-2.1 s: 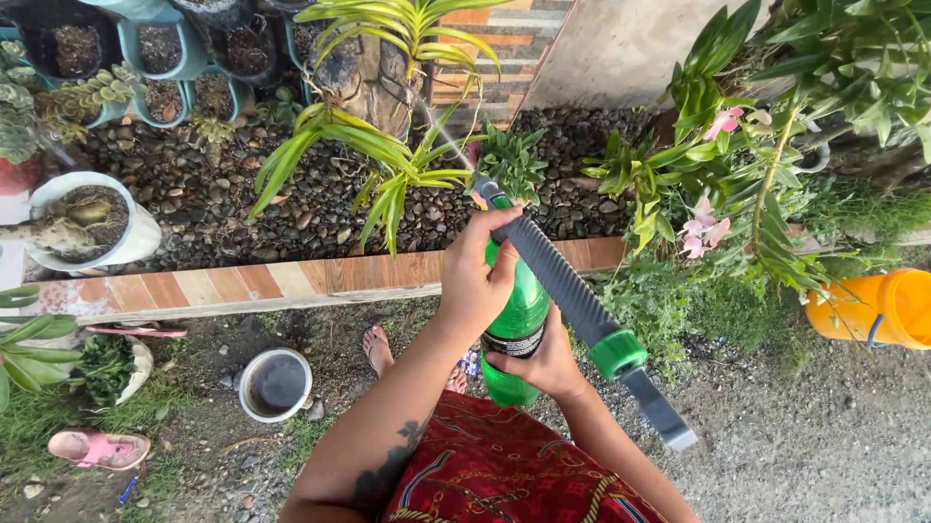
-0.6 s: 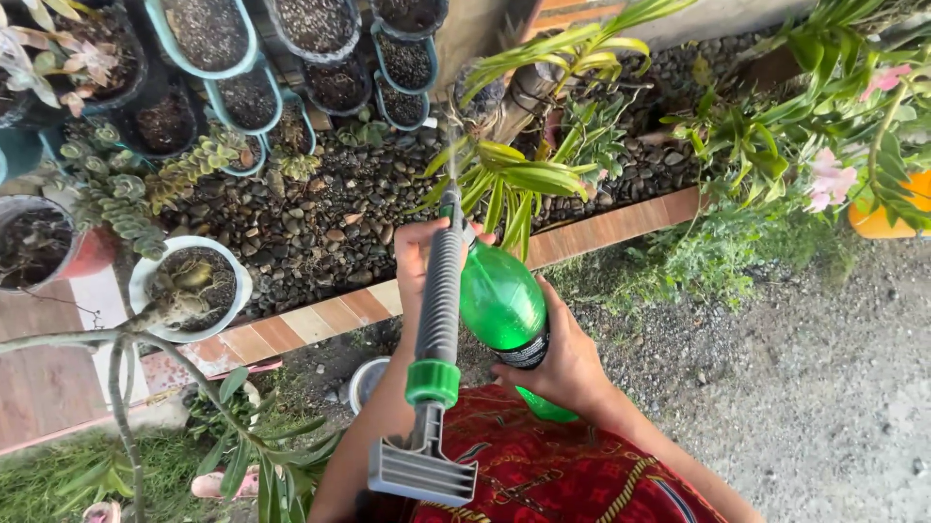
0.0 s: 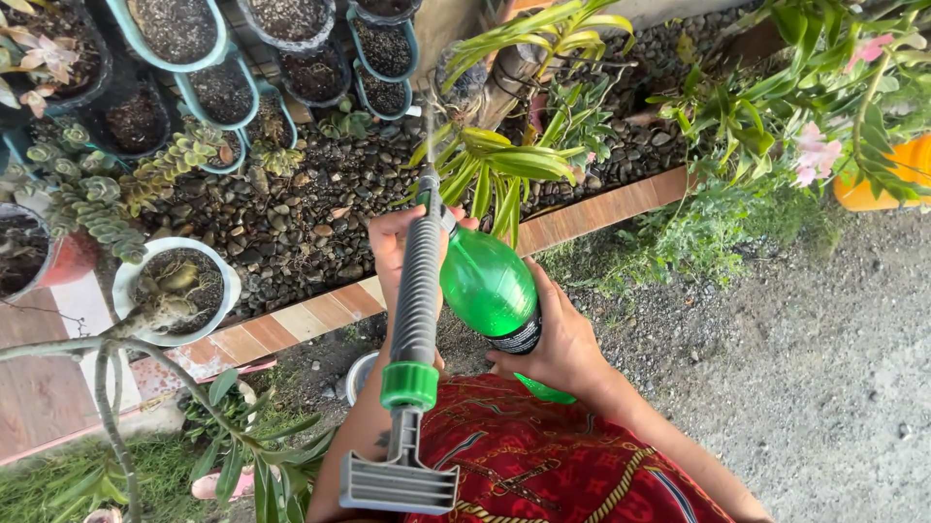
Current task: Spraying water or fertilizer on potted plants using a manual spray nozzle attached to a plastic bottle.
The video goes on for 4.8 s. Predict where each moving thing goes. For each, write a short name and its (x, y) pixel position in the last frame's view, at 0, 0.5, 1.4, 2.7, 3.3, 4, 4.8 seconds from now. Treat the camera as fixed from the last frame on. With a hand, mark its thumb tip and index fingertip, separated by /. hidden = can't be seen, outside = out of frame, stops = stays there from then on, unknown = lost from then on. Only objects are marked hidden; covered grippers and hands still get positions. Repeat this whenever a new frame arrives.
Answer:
green plastic bottle with gray pump sprayer: (480, 291) (507, 296) (498, 302) (538, 300) (494, 300) (509, 308) (635, 320)
left hand: (443, 234)/(418, 208) (491, 245)/(464, 217) (468, 249)/(442, 226) (531, 250)/(497, 213) (463, 250)/(433, 221) (480, 256)/(449, 226) (633, 289)/(596, 259)
right hand: (490, 360)/(534, 257) (519, 366)/(568, 270) (505, 373)/(550, 271) (533, 366)/(588, 270) (505, 373)/(545, 266) (518, 381)/(558, 269) (631, 373)/(663, 270)

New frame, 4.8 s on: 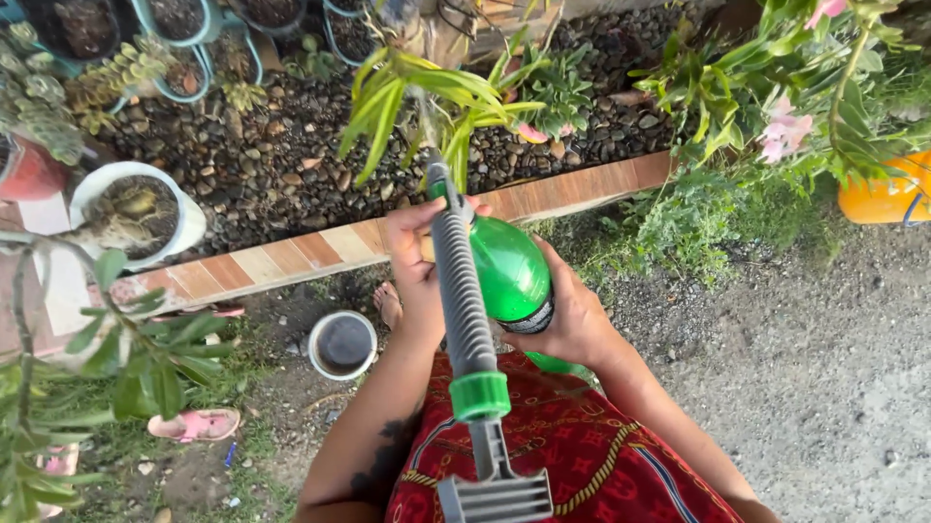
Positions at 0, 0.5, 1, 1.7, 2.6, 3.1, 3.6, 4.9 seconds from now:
green plastic bottle with gray pump sprayer: (498, 279) (525, 293) (519, 291) (520, 289) (470, 319) (466, 314) (471, 276) (468, 297)
left hand: (478, 242)/(438, 207) (504, 254)/(479, 231) (497, 256)/(469, 232) (497, 253)/(470, 230) (459, 276)/(437, 248) (453, 270)/(447, 251) (462, 221)/(453, 201) (465, 245)/(450, 224)
right hand: (508, 338)/(546, 235) (532, 353)/(557, 257) (527, 352)/(547, 257) (525, 350)/(543, 254) (462, 377)/(511, 290) (447, 375)/(501, 301) (448, 330)/(496, 257) (447, 349)/(496, 277)

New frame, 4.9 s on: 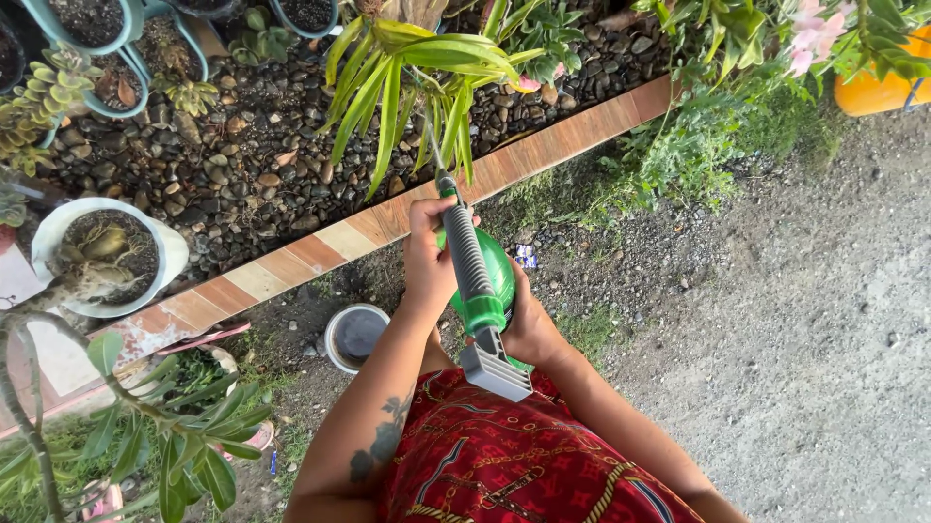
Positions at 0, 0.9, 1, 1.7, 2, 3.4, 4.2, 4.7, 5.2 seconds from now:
left hand: (471, 225)/(450, 203) (468, 234)/(445, 210) (470, 234)/(447, 211) (462, 240)/(436, 217) (457, 243)/(431, 220) (463, 247)/(436, 226) (491, 236)/(467, 212) (483, 236)/(460, 212) (473, 220)/(449, 194)
right hand: (469, 342)/(508, 252) (473, 343)/(505, 251) (473, 335)/(508, 251) (473, 346)/(502, 251) (474, 346)/(497, 253) (481, 352)/(509, 256) (489, 345)/(525, 253) (489, 344)/(521, 253) (460, 335)/(506, 245)

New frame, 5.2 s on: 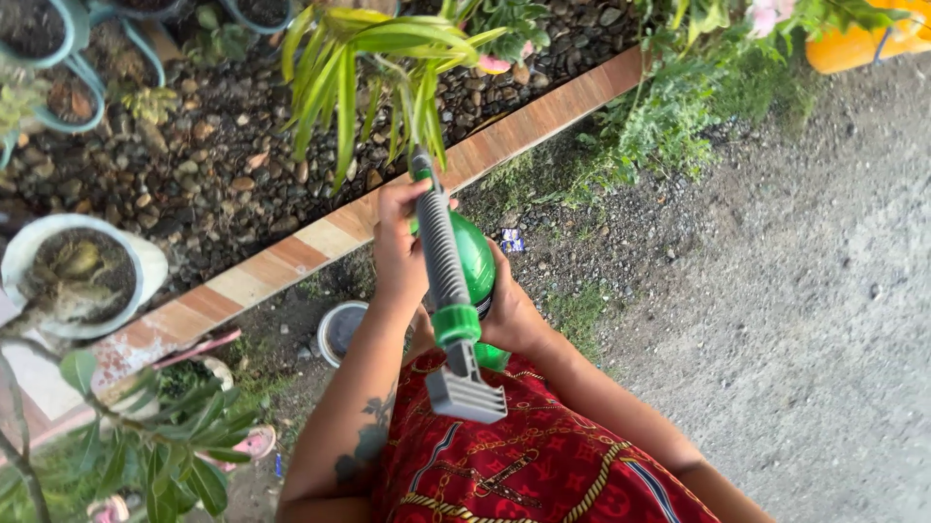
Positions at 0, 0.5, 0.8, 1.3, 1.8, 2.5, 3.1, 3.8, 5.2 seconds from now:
green plastic bottle with gray pump sprayer: (458, 267) (467, 265) (464, 263) (465, 266) (467, 266) (462, 269) (508, 246) (613, 154) (682, 79)
left hand: (451, 214)/(424, 189) (457, 205)/(443, 183) (454, 208)/(440, 185) (454, 208)/(440, 189) (457, 211)/(442, 190) (446, 213)/(429, 196) (503, 204)/(501, 168) (587, 97)/(586, 60) (663, 169)/(587, 99)
right hand: (448, 329)/(488, 236) (450, 329)/(496, 241) (447, 331)/(494, 241) (445, 334)/(493, 241) (448, 334)/(498, 243) (448, 333)/(487, 240) (493, 320)/(489, 251) (595, 226)/(600, 104) (725, 92)/outside

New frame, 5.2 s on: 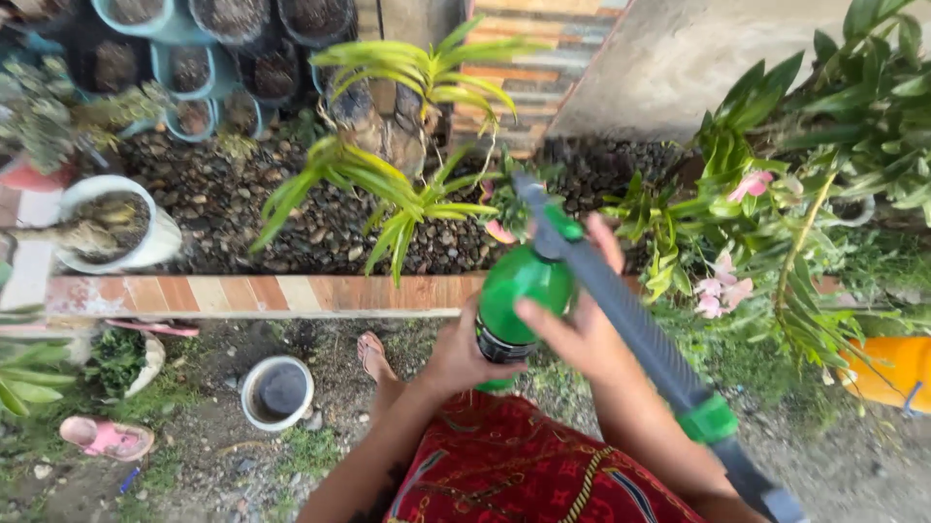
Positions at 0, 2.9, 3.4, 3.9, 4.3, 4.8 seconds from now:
green plastic bottle with gray pump sprayer: (527, 298) (513, 314) (511, 303) (500, 304) (504, 301) (509, 302)
right hand: (513, 311)/(555, 223) (500, 261)/(514, 231) (504, 265)/(515, 236) (494, 252)/(509, 224) (487, 258)/(503, 233) (489, 267)/(506, 235)

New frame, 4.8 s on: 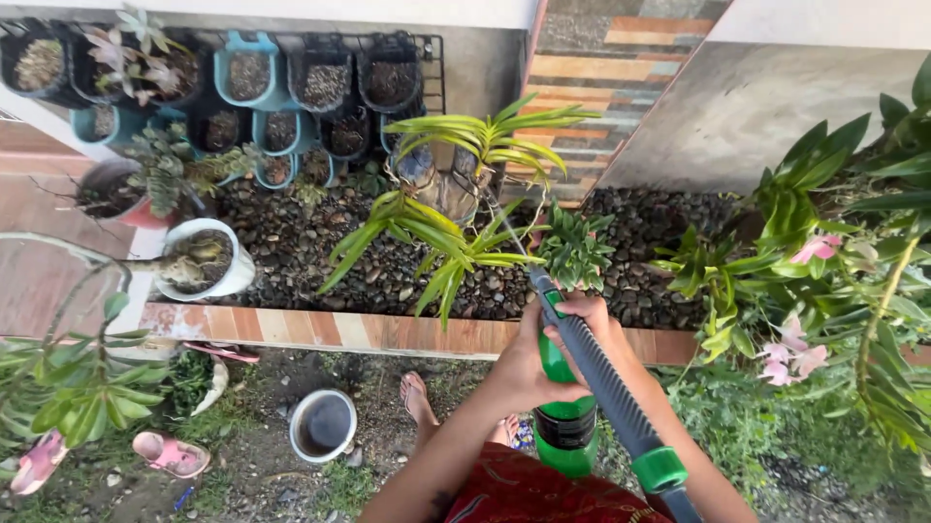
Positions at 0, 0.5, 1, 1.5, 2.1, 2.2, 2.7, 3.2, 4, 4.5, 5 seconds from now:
green plastic bottle with gray pump sprayer: (567, 370) (562, 371) (524, 327) (537, 341) (509, 343) (510, 344) (576, 347) (599, 350) (630, 337) (600, 346) (641, 341)
left hand: (589, 393)/(553, 293) (566, 338)/(561, 320) (540, 280)/(520, 286) (536, 288)/(509, 288) (510, 281)/(488, 287) (515, 282)/(489, 286) (601, 291)/(559, 266) (591, 297)/(597, 274) (630, 286)/(640, 261) (583, 298)/(588, 277) (639, 280)/(646, 255)
right hand: (549, 333)/(569, 304) (573, 369)/(575, 320) (655, 486)/(679, 496) (619, 420)/(635, 444) (616, 445)/(637, 471) (601, 431)/(621, 454) (548, 404)/(581, 329) (573, 413)/(598, 339) (591, 403)/(631, 326) (580, 419)/(599, 324) (606, 408)/(645, 336)

